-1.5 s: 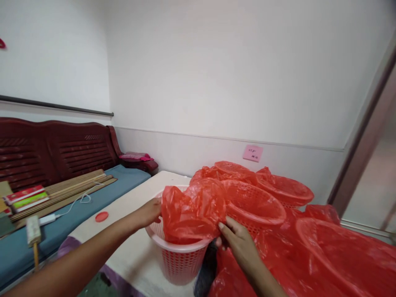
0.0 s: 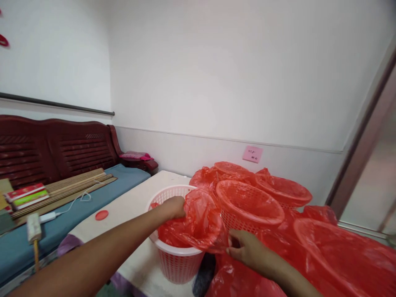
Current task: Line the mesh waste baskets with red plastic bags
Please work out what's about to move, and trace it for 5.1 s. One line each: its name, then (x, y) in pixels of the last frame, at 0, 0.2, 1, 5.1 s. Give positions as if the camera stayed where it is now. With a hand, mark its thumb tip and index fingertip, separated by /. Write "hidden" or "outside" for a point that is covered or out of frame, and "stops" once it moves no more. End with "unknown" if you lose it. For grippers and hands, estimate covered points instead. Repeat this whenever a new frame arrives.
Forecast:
red plastic bag: (193, 221) (187, 213) (177, 219) (176, 244)
pale pink mesh waste basket: (181, 246) (181, 246) (180, 240) (173, 251)
left hand: (189, 211)/(183, 208) (186, 203)/(181, 200) (156, 197)/(152, 200) (173, 234)/(171, 235)
right hand: (230, 245)/(231, 246) (213, 209)/(211, 209) (193, 263)/(200, 261) (212, 220)/(204, 212)

